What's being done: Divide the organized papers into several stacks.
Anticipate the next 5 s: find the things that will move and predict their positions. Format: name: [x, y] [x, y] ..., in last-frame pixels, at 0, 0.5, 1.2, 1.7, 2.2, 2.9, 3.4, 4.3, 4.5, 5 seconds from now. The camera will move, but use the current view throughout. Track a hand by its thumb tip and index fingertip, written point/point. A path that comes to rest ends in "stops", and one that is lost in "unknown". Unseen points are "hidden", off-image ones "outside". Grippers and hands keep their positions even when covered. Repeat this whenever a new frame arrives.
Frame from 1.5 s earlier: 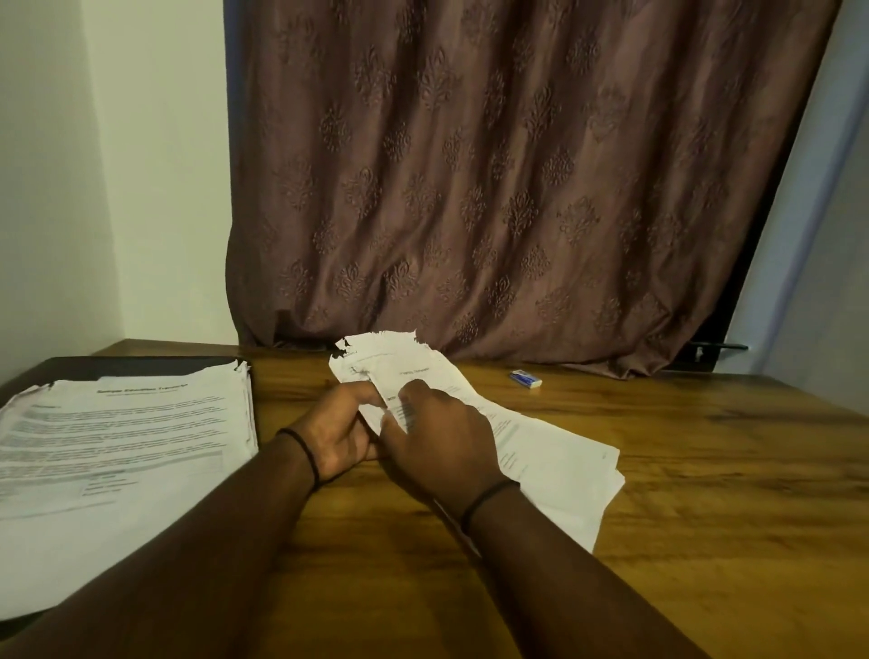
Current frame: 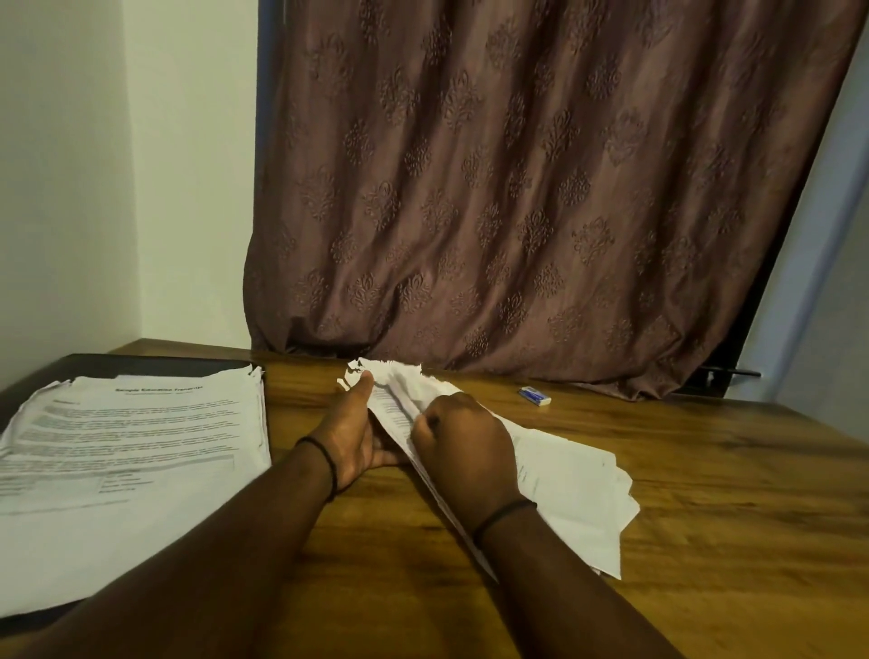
stack of printed transcript papers: [129, 469] [129, 469] [129, 469] [129, 469] [82, 486] [22, 313] outside [30, 469] [38, 471] [62, 492]
single printed sheet: hidden [426, 419] [270, 228] [281, 318] [351, 318] hidden hidden hidden hidden hidden
thick stack of worn papers: [502, 462] [507, 481] [489, 481] stops
left hand: [371, 373]/[404, 392] [432, 383]/[427, 417] [160, 91]/[168, 113] [67, 322]/[31, 342] [83, 422]/[70, 383] [57, 269]/[96, 262] outside [35, 452]/[26, 430] [33, 454]/[9, 429] [117, 396]/[74, 382]
right hand: [419, 406]/[423, 413] [463, 396]/[450, 395] [399, 335]/[408, 328] [339, 279]/[329, 291] [385, 279]/[398, 278] [255, 281]/[228, 276] [143, 256]/[182, 231] [194, 439]/[241, 409] [193, 450]/[225, 427] [264, 394]/[264, 412]

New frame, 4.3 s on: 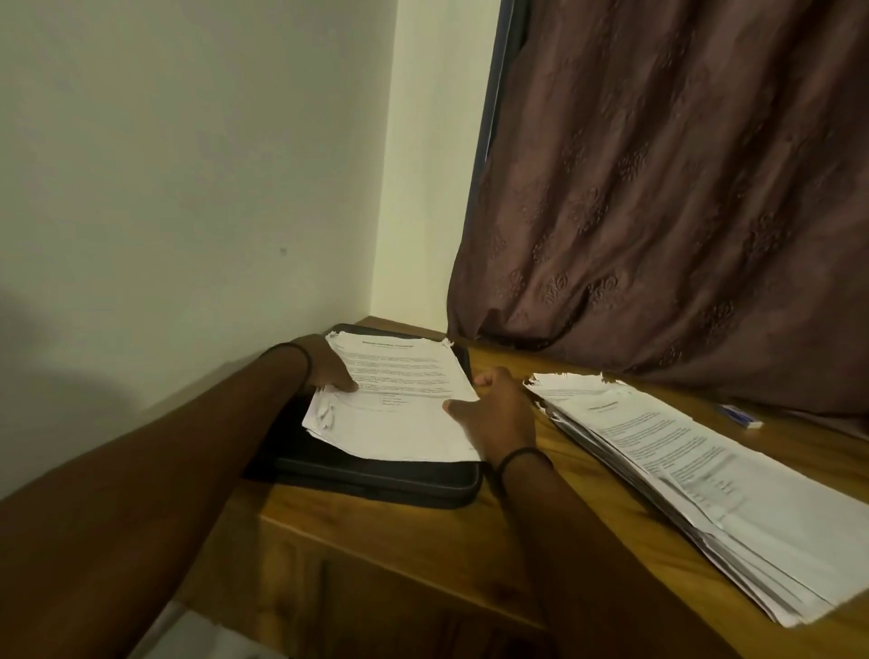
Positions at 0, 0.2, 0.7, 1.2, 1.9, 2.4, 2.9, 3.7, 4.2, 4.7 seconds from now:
stack of printed transcript papers: [394, 397] [397, 398] [418, 410] [416, 394] stops
thick stack of worn papers: [699, 482] [699, 482] [699, 482] [750, 481] [700, 457] [822, 331] [850, 395] [782, 368] [777, 465] [764, 475]
left hand: [353, 388]/[342, 372] [352, 389]/[333, 370] [405, 357]/[383, 344] [578, 378]/[567, 428] [617, 394]/[623, 382] [706, 237]/[711, 229] [734, 324]/[732, 306] [699, 329]/[689, 312] [635, 357]/[641, 366] [608, 389]/[630, 406]
right hand: [444, 398]/[474, 381] [444, 406]/[466, 393] [507, 371]/[500, 385] [621, 428]/[642, 455] [694, 407]/[689, 402] [857, 310]/[843, 298] outside [810, 377]/[805, 370] [818, 395]/[831, 389] [630, 423]/[643, 442]

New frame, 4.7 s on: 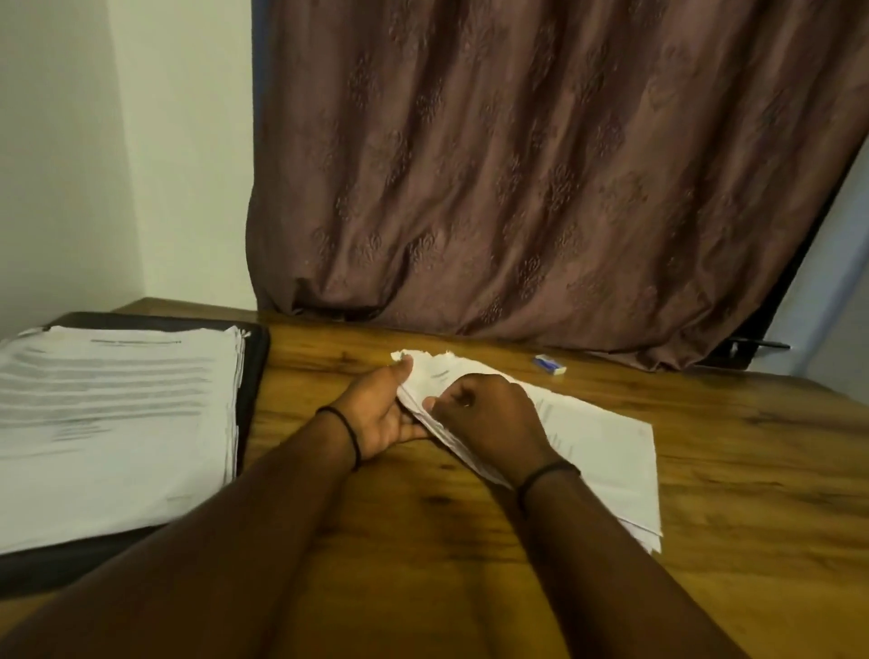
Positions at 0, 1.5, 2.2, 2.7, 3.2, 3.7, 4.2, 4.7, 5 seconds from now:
thick stack of worn papers: [536, 435] [529, 442] [544, 446] [547, 437] [534, 428] [466, 409] [460, 403] [478, 402] [483, 397]
stack of internship documentation papers: hidden hidden hidden hidden hidden [585, 426] [658, 493] [670, 496] [670, 496]
left hand: [412, 358]/[437, 373] [414, 354]/[442, 366] [412, 383]/[430, 378] [412, 394]/[437, 375] [402, 379]/[417, 373] [400, 384]/[408, 364] [393, 375]/[403, 361] [379, 341]/[413, 358] [400, 350]/[422, 367]
right hand: [429, 395]/[445, 412] [430, 401]/[436, 414] [488, 380]/[471, 390] [443, 415]/[439, 395] [439, 414]/[433, 408] [475, 408]/[489, 399] [497, 407]/[516, 391] [404, 403]/[421, 391] [418, 398]/[431, 398]

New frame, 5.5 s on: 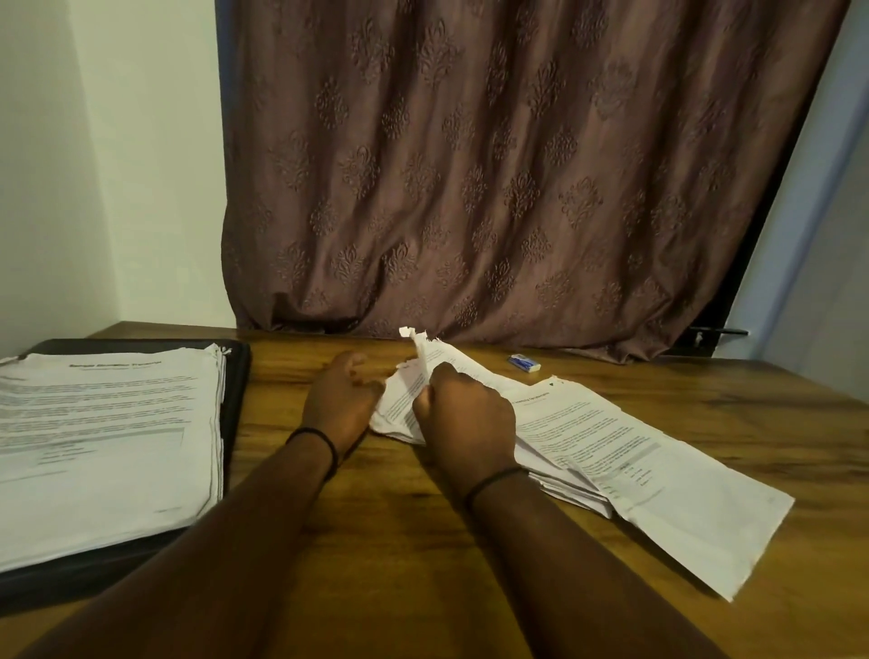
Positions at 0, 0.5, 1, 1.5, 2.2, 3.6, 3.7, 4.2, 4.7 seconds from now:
thick stack of worn papers: [468, 414] [449, 413] [437, 409] [445, 410] [497, 424] [514, 436] [517, 435] [413, 392] [406, 372]
stack of internship documentation papers: [638, 473] [633, 467] [624, 466] [612, 463] hidden hidden hidden [537, 395] [621, 445]
left hand: [377, 375]/[371, 361] [390, 384]/[395, 381] [380, 378]/[382, 371] [379, 363]/[387, 365] [368, 343]/[409, 371] [420, 386]/[412, 405] [433, 391]/[427, 399] [355, 376]/[350, 358] [344, 373]/[342, 349]
right hand: [422, 381]/[431, 379] [472, 395]/[488, 390] [453, 449]/[484, 429] [496, 398]/[504, 393] [388, 404]/[391, 378] [457, 379]/[462, 376] [461, 380]/[462, 378] [475, 393]/[479, 357] [502, 414]/[529, 380]

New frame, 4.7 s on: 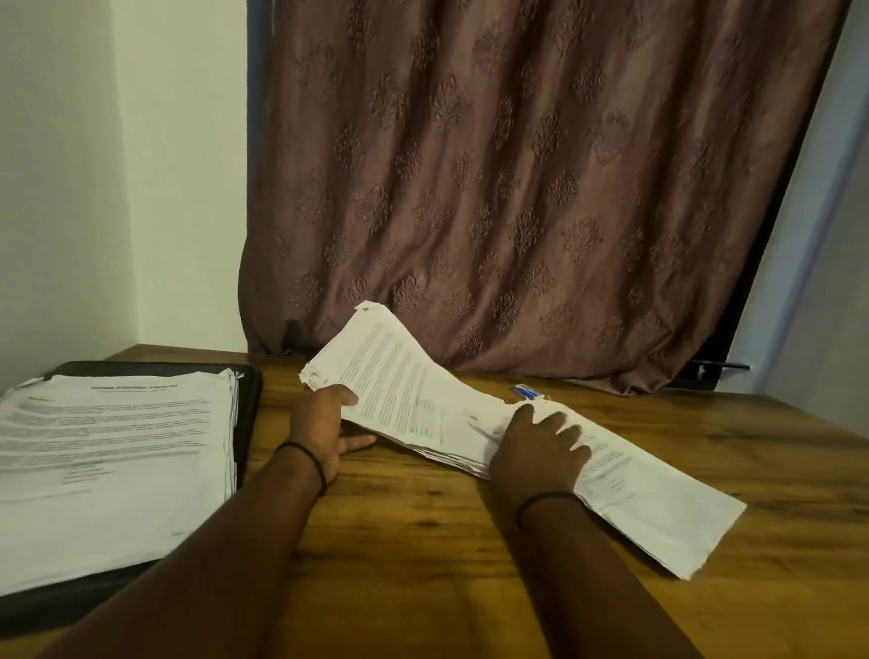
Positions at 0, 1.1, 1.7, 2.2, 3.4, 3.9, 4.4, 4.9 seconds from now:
thick stack of worn papers: [414, 401] [434, 459] [453, 459] [454, 455] [580, 474] stops
stack of internship documentation papers: [625, 478] [652, 498] [651, 502] [650, 499] [483, 413] [463, 378] [412, 404] [421, 380]
left hand: [354, 400]/[352, 376] [367, 352]/[358, 387] [401, 375]/[409, 402] [363, 390]/[386, 398] [401, 393]/[405, 381] [395, 255]/[398, 260] [363, 349]/[370, 336] [377, 363]/[371, 348]
right hand: [507, 444]/[534, 411] [462, 387]/[466, 393] [487, 423]/[507, 401] [540, 429]/[538, 424] [473, 390]/[467, 383] [518, 306]/[521, 295] [475, 389]/[478, 372] [482, 403]/[491, 388]

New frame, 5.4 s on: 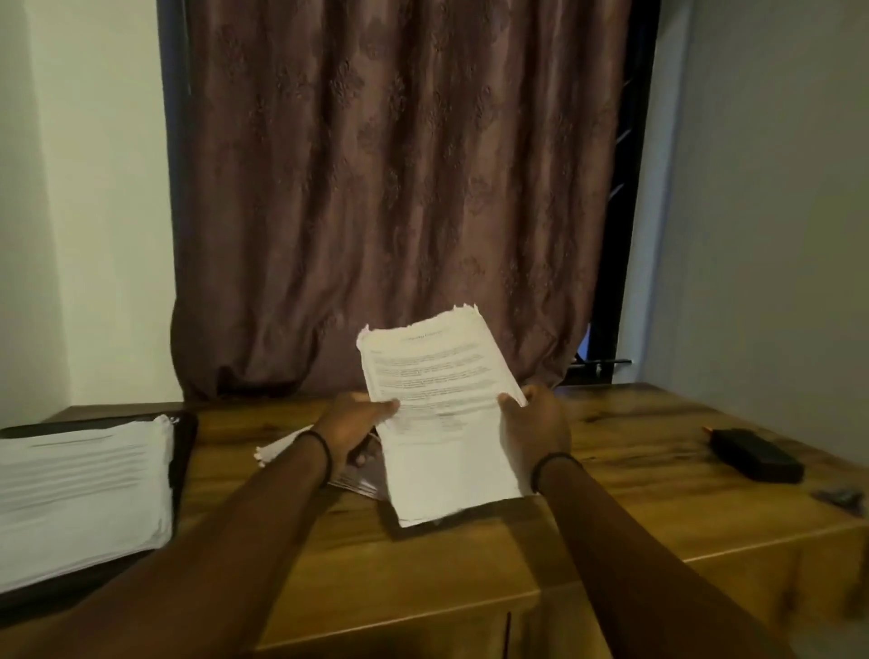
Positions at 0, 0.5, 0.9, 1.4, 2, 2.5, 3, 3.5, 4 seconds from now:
thick stack of worn papers: [356, 469] [356, 469] [353, 454] [354, 450] [354, 444] [357, 449] [366, 451] stops
stack of internship documentation papers: [441, 414] [490, 481] [513, 478] stops
left hand: [396, 404]/[398, 413] [354, 433]/[340, 440] [294, 431]/[288, 458] [309, 441]/[318, 430] [279, 407]/[319, 413] [255, 398]/[317, 410] [286, 396]/[322, 408] [303, 430]/[322, 421] [309, 423]/[323, 417]
right hand: [503, 394]/[510, 402] [504, 415]/[511, 410] [365, 436]/[377, 437] [380, 449]/[378, 463] [309, 435]/[321, 438] [306, 440]/[319, 438] [326, 423]/[339, 407] [348, 426]/[336, 415] [317, 427]/[325, 428]

